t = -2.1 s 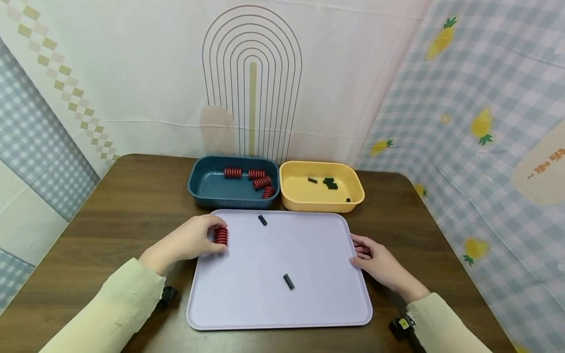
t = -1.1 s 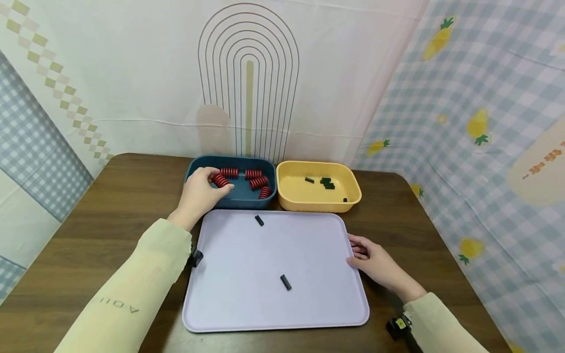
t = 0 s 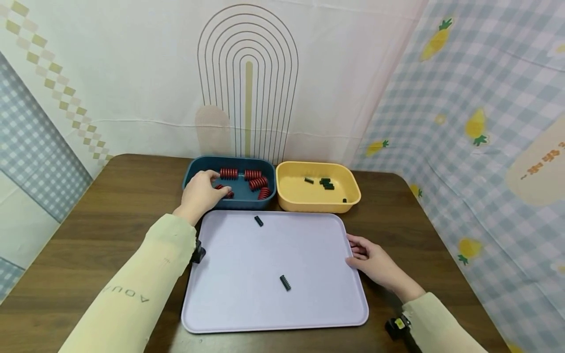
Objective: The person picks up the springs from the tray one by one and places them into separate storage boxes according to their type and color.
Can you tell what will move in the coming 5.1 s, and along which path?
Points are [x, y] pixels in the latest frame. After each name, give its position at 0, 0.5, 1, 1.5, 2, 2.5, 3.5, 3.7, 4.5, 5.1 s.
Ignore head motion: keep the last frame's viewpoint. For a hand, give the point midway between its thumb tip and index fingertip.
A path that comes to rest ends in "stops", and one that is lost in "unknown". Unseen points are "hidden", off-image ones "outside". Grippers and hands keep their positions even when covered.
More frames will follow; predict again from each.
small dark green spring: [285, 282] [285, 282] [285, 282] [285, 282] [285, 282] [285, 282] [285, 282] [285, 282] [287, 263] [283, 202]
left hand: [226, 182] [233, 186] [263, 214] [281, 241] [283, 247] [282, 250] [286, 266] [288, 273] [285, 263] [285, 205]

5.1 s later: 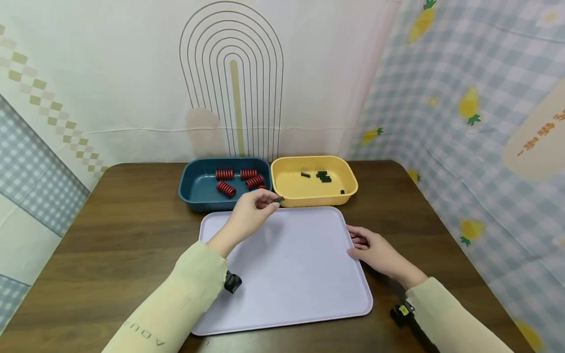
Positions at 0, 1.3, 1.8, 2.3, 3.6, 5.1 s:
small dark green spring: [278, 199] [292, 187] hidden hidden hidden hidden
small dark green spring: [256, 219] [256, 219] [256, 219] [256, 219] [256, 224] [294, 187]
left hand: [281, 202] [295, 188] [294, 179] [287, 186] [261, 227] [298, 190]

